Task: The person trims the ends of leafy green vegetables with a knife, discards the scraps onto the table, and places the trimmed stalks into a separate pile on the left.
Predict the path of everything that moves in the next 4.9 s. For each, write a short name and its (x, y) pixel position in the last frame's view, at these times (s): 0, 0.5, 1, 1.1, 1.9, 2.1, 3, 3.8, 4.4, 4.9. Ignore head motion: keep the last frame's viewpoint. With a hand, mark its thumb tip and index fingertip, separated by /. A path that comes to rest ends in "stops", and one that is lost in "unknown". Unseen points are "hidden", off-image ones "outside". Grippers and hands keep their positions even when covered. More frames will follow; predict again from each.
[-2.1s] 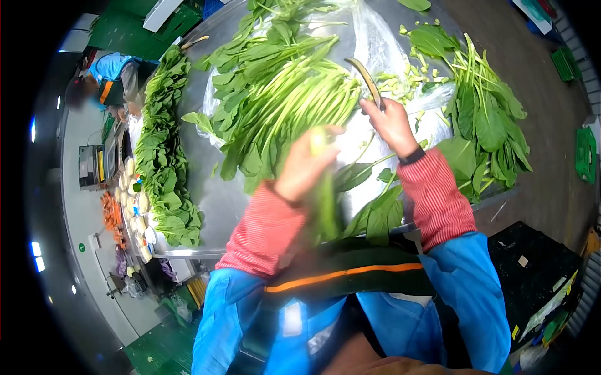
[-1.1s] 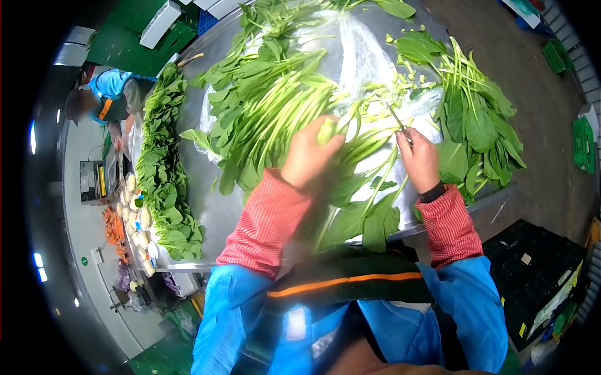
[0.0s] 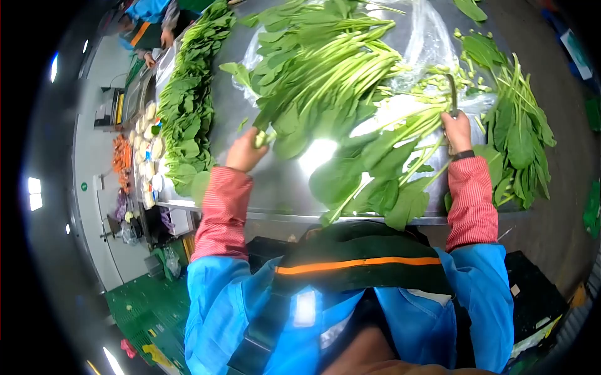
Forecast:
curved knife: (454, 98) (454, 109) (471, 117) (447, 115) (435, 48) (432, 69) (450, 105) (400, 90) (410, 98) (421, 108)
bunch of leafy green stalks: (230, 164) (255, 175) stops
bunch of leafy green stalks: (385, 141) (393, 144) (399, 169) (398, 166) (321, 138) (354, 141) (360, 148) (247, 164) (239, 171) (239, 171)
bunch of leafy green stalks: hidden hidden hidden hidden hidden hidden hidden (348, 109) (375, 145) (373, 166)
left hand: (269, 148)/(260, 135) (425, 124)/(424, 103) (427, 133)/(428, 116) (425, 135)/(426, 119) (345, 119)/(337, 106) (388, 120)/(383, 90) (386, 124)/(377, 99) (267, 159)/(251, 138) (397, 124)/(397, 109) (392, 127)/(398, 117)
right hand: (441, 113)/(445, 116) (442, 128)/(445, 121) (457, 139)/(457, 131) (436, 140)/(437, 134) (411, 68)/(413, 66) (417, 91)/(421, 84) (428, 127)/(430, 128) (399, 95)/(400, 86) (424, 116)/(428, 107) (410, 131)/(410, 126)

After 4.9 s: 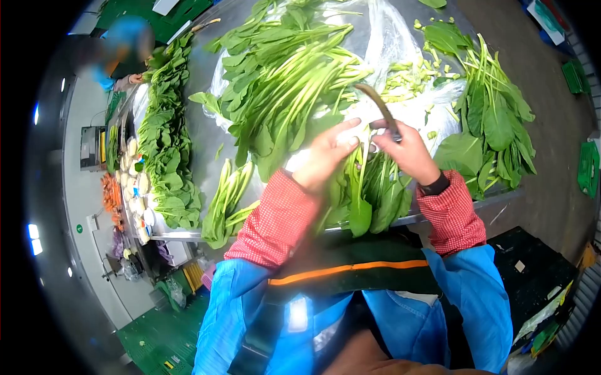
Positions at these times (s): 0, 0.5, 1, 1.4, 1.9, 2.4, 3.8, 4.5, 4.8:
curved knife: (383, 111) (335, 71) (348, 89) (391, 78) (391, 113) (403, 132) (403, 121) (329, 84) (308, 56)
bunch of leafy green stalks: (343, 178) (300, 184) (299, 177) (329, 156) (345, 173) (308, 173) (334, 187) (287, 184) (180, 183)
left hand: (355, 136)/(361, 124) (306, 159)/(309, 152) (306, 147)/(305, 141) (359, 134)/(358, 118) (371, 139)/(370, 118) (327, 145)/(321, 144) (357, 155)/(357, 143) (291, 173)/(290, 147) (197, 169)/(187, 156)
right hand: (375, 137)/(374, 132) (341, 84)/(338, 64) (357, 97)/(360, 89) (396, 99)/(400, 94) (382, 139)/(383, 129) (405, 144)/(412, 135) (403, 138)/(405, 133) (318, 107)/(324, 112) (313, 68)/(311, 51)

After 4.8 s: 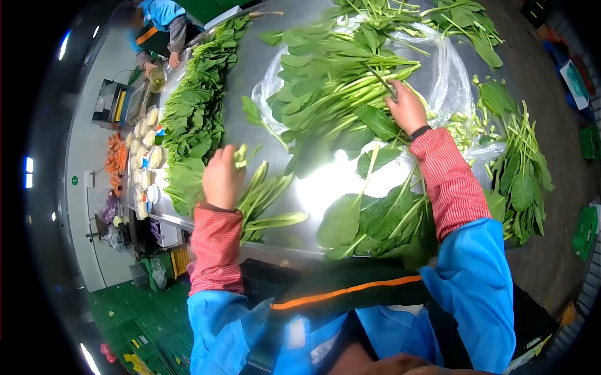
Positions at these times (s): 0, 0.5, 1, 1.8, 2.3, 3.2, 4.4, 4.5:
curved knife: (386, 85) (393, 107) (477, 148) (455, 170) (489, 180) (438, 180) (390, 84) (373, 89)
bunch of leafy green stalks: (211, 173) (238, 192) stops
bunch of leafy green stalks: (343, 108) (344, 122) (406, 175) (402, 228) (358, 217) (375, 186) (342, 212) (338, 209)
left hand: (241, 166)/(234, 149) (302, 172)/(298, 160) (427, 184)/(435, 163) (432, 197)/(433, 183) (393, 196)/(392, 177) (424, 192)/(438, 180) (354, 173)/(362, 167) (339, 169)/(346, 169)
right hand: (388, 98)/(390, 81) (394, 133)/(402, 121) (452, 173)/(451, 171) (438, 196)/(439, 195) (461, 206)/(457, 211) (439, 191)/(443, 181) (382, 99)/(387, 105) (365, 99)/(378, 105)

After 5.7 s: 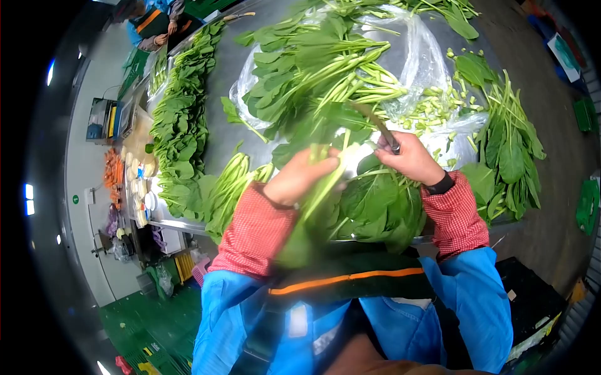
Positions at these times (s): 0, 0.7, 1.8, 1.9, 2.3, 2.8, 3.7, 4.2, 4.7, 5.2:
curved knife: (381, 128) (349, 82) (419, 123) (419, 122) (413, 116) (403, 107) (412, 137) (382, 104) (342, 93) (361, 104)
bunch of leafy green stalks: (310, 202) (230, 191) (230, 191) (230, 191) (230, 191) (230, 191) (230, 191) (230, 191) hidden hidden
bunch of leafy green stalks: hidden (318, 115) (356, 178) (358, 183) (337, 184) (347, 174) (352, 193) (312, 193) (222, 194) (226, 192)
left hand: (335, 160)/(338, 156) (274, 142)/(269, 129) (369, 147)/(374, 134) (374, 157)/(379, 145) (353, 156)/(353, 152) (376, 149)/(383, 114) (375, 157)/(372, 146) (305, 143)/(314, 124) (254, 181)/(228, 165) (304, 168)/(299, 160)
right hand: (376, 153)/(381, 147) (347, 99)/(357, 99) (413, 139)/(413, 138) (404, 144)/(401, 136) (399, 102)/(403, 88) (404, 136)/(407, 121) (405, 171)/(415, 166) (369, 128)/(370, 130) (345, 107)/(351, 94) (363, 120)/(367, 104)

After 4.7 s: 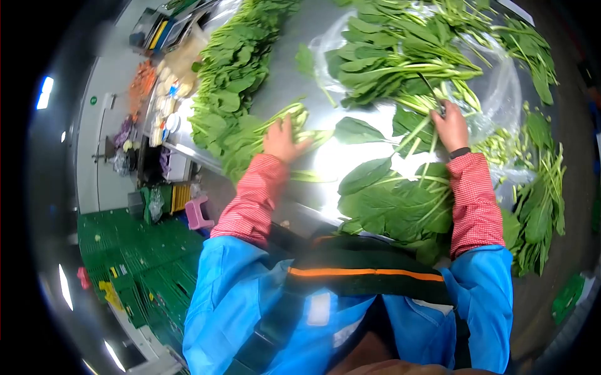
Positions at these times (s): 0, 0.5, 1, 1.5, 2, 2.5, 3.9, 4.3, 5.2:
curved knife: (435, 96) (445, 114) (499, 178) (484, 179) (478, 158) (460, 161) (495, 131) (497, 152) (473, 101)
bunch of leafy green stalks: hidden hidden (404, 88) (405, 126) (416, 186) (416, 195) (423, 157) (435, 193) (366, 150)
left hand: (308, 140)/(288, 113) (382, 151)/(381, 140) (430, 115)/(438, 109) (432, 105)/(439, 95) (459, 160)/(464, 149) (447, 169)/(453, 160) (448, 160)/(465, 136) (477, 179)/(480, 163) (393, 127)/(401, 97)
right hand: (433, 110)/(441, 101) (442, 129)/(449, 117) (489, 190)/(502, 180) (481, 192)/(484, 189) (486, 172)/(490, 168) (471, 170)/(474, 170) (484, 160)/(488, 144) (490, 172)/(494, 169) (460, 116)/(459, 122)

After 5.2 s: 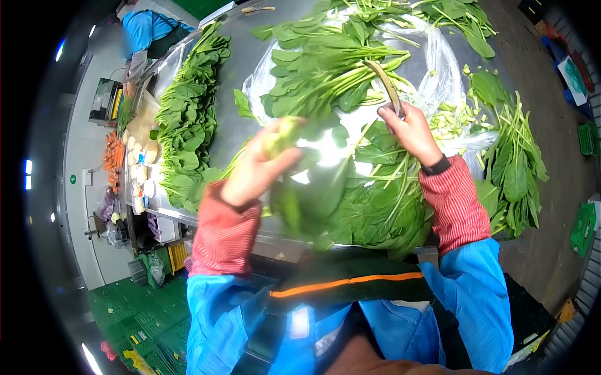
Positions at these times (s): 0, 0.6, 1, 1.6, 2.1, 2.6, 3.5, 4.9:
curved knife: (391, 91) (353, 74) (382, 141) (432, 156) (432, 160) (477, 153) (438, 146) (457, 158)
bunch of leafy green stalks: (296, 178) (227, 179) (232, 184) stops
large bundle of leafy greens: (329, 80) (323, 93) (360, 167) (395, 182) stops
bunch of leafy green stalks: hidden hidden hidden hidden (376, 154) (390, 200) (334, 175) (391, 206)
left hand: (301, 153)/(303, 123) (263, 155)/(249, 139) (355, 125)/(352, 113) (372, 131)/(372, 120) (385, 124)/(384, 114) (427, 161)/(429, 152) (338, 154)/(341, 146) (420, 166)/(421, 158)
right hand: (380, 112)/(384, 117) (342, 88)/(345, 96) (376, 156)/(380, 161) (423, 169)/(422, 174) (426, 174)/(424, 177) (471, 166)/(469, 168) (425, 178)/(428, 182) (453, 171)/(454, 176)

